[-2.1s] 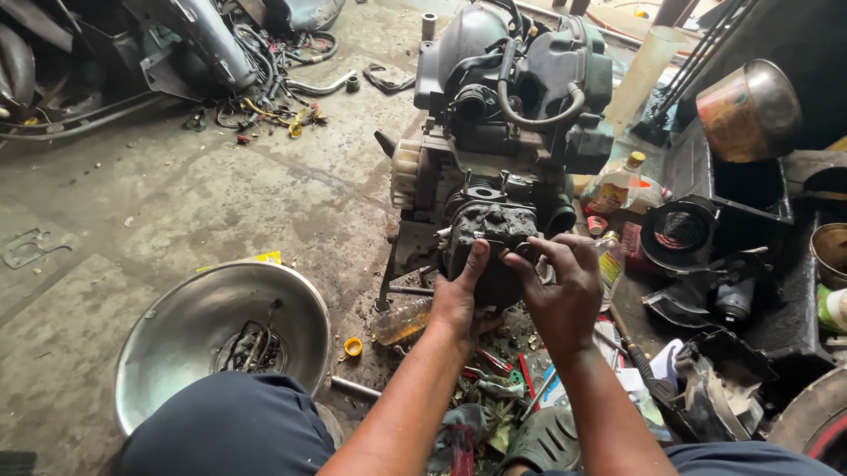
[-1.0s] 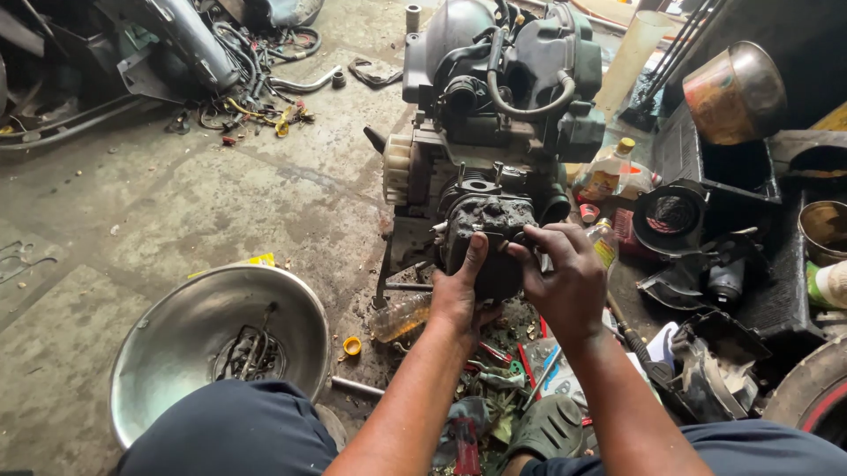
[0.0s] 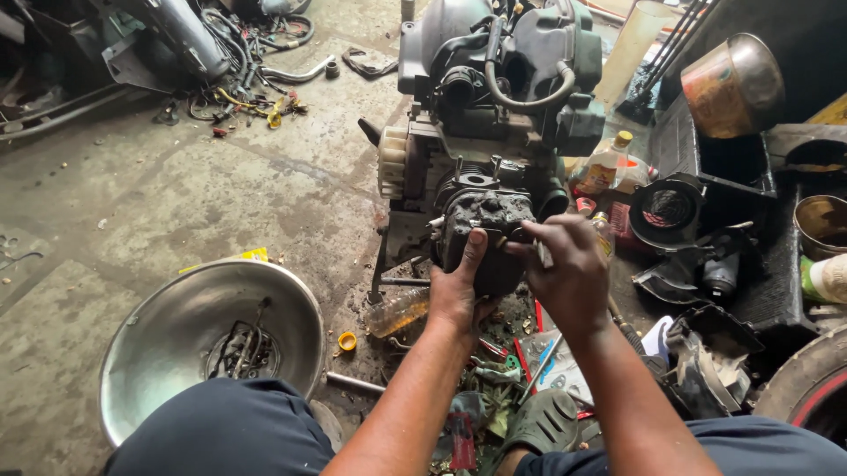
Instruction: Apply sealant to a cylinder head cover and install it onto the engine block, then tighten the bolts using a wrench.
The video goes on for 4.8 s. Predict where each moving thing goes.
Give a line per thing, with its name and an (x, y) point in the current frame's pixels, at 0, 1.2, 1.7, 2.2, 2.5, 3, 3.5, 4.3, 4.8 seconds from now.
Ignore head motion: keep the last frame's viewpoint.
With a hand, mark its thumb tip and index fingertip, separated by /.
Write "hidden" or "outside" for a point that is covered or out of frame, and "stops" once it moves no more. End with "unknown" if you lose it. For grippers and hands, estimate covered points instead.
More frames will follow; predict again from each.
metal cover bolt: hidden hidden hidden hidden hidden (398, 332) (509, 325) hidden hidden
left hand: (479, 235)/(468, 240) (154, 367)/(153, 372) (212, 423)/(206, 416) (239, 411)/(233, 395) (248, 375)/(231, 370) (407, 350)/(377, 321) (485, 281)/(467, 283) (459, 227)/(470, 264) (467, 227)/(476, 266)
right hand: (517, 248)/(518, 224) (527, 342)/(532, 325) unknown

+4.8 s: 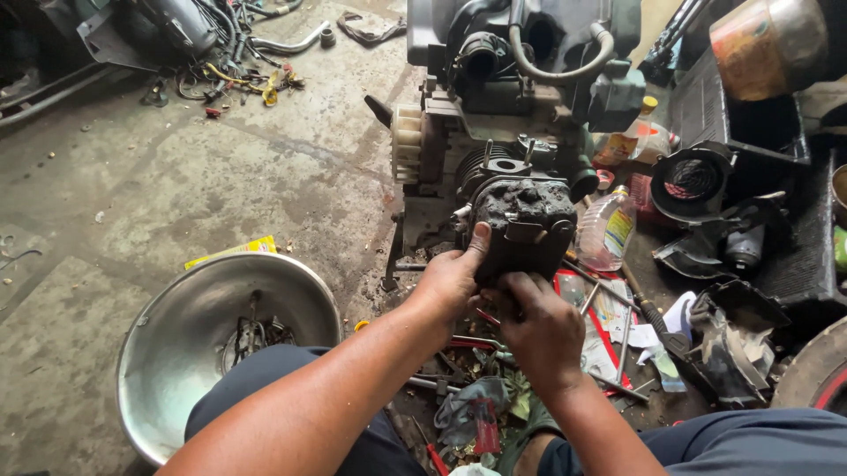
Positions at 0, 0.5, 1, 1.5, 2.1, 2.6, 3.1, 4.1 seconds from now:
left hand: (483, 228)/(491, 267) (480, 228)/(487, 266) (475, 227)/(478, 265) (474, 227)/(478, 266) (476, 228)/(480, 269) (456, 218)/(448, 221) (463, 226)/(454, 249) (464, 228)/(483, 265)
right hand: (491, 296)/(505, 283) (480, 297)/(493, 286) (483, 302)/(497, 283) (489, 305)/(489, 287) (493, 311)/(492, 290) (489, 308)/(491, 285) (494, 314)/(493, 291) (494, 305)/(487, 286)

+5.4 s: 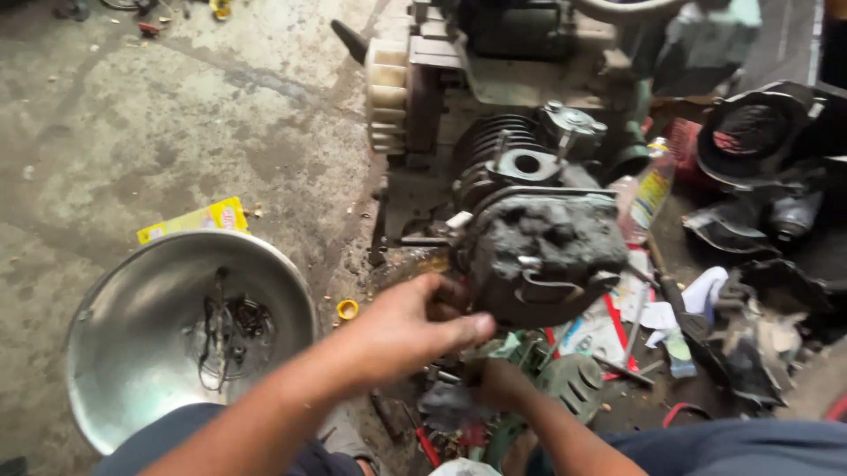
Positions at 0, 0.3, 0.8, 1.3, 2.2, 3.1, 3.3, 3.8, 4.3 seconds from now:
grey cloth rag: (450, 401) (455, 374) (612, 357) (592, 369) (696, 323) (574, 421) (584, 414) (568, 391) (566, 398)
left hand: (482, 321)/(465, 308) (522, 292)/(516, 322) (492, 242)/(476, 254) (494, 272)/(477, 287) (500, 252)/(505, 273) (522, 268)/(494, 280) (503, 260)/(509, 282) (492, 253)/(503, 276) (503, 262)/(506, 293)
right hand: (468, 388)/(468, 378) (476, 347)/(459, 325) (620, 349)/(597, 336) (618, 355)/(600, 333) (736, 256)/(747, 266) (578, 424)/(594, 384) (580, 420)/(591, 377) (572, 410)/(586, 370) (570, 412)/(573, 364)

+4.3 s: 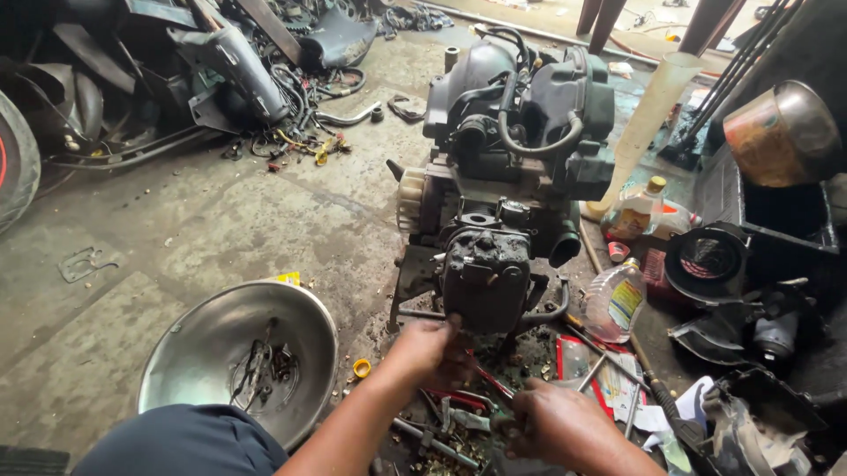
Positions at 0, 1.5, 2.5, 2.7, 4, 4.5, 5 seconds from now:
grey cloth rag: (523, 465) (511, 460) (529, 446) (502, 446) (435, 406) stops
left hand: (459, 316)/(463, 343) (455, 318)/(446, 321) (446, 414)/(440, 388) (457, 430)/(457, 409) (341, 367)/(334, 331) (359, 341)/(367, 336) (367, 335)/(371, 327)
right hand: (512, 461)/(522, 422) (513, 474)/(510, 438) (505, 435)/(505, 416) (490, 409)/(491, 391) (454, 459)/(461, 447) unknown

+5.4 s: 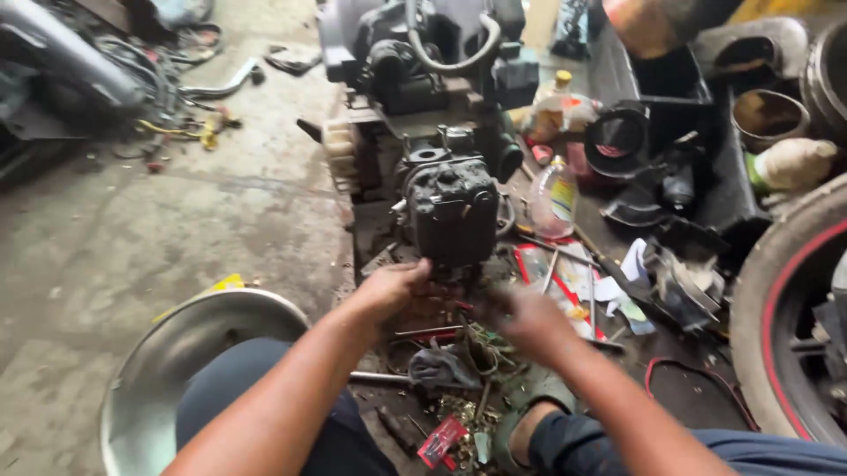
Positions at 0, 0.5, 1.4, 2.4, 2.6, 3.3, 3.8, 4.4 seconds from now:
left hand: (425, 261)/(444, 276) (444, 248)/(464, 262) (440, 222)/(468, 257) (438, 221)/(448, 264) (441, 221)/(455, 263) (445, 226)/(459, 272) (442, 228)/(460, 273) (441, 234)/(460, 277)
right hand: (480, 319)/(478, 312) (511, 337)/(519, 328) (475, 271)/(475, 283) (478, 273)/(479, 277) (482, 274)/(484, 278) (468, 262)/(467, 282) (478, 281)/(480, 291) (474, 281)/(476, 294)

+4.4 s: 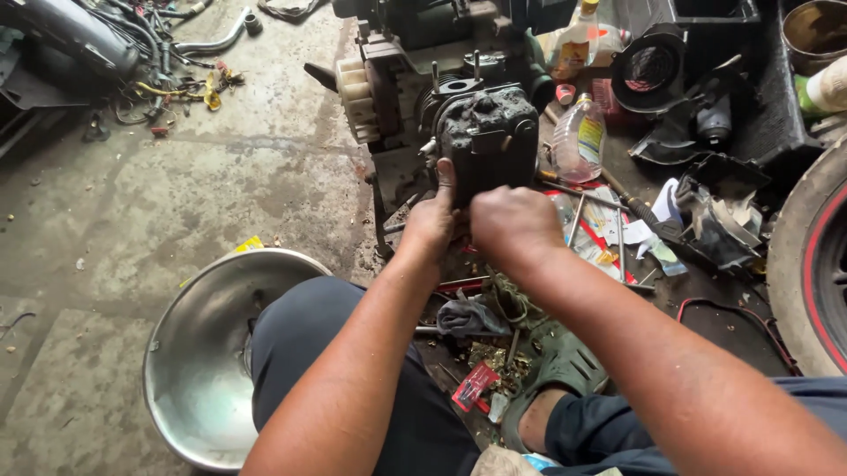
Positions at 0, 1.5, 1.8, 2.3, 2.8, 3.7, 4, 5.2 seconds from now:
left hand: (442, 162)/(466, 208) (437, 154)/(457, 203) (439, 158)/(461, 202) (437, 161)/(459, 209) (439, 165)/(457, 210) (441, 161)/(460, 210) (441, 160)/(459, 209) (498, 172)/(412, 107)
right hand: (481, 210)/(485, 224) (474, 191)/(472, 206) (478, 202)/(479, 215) (475, 206)/(484, 214) (481, 209)/(482, 215) (471, 196)/(469, 219) (483, 210)/(486, 216) (518, 136)/(523, 110)

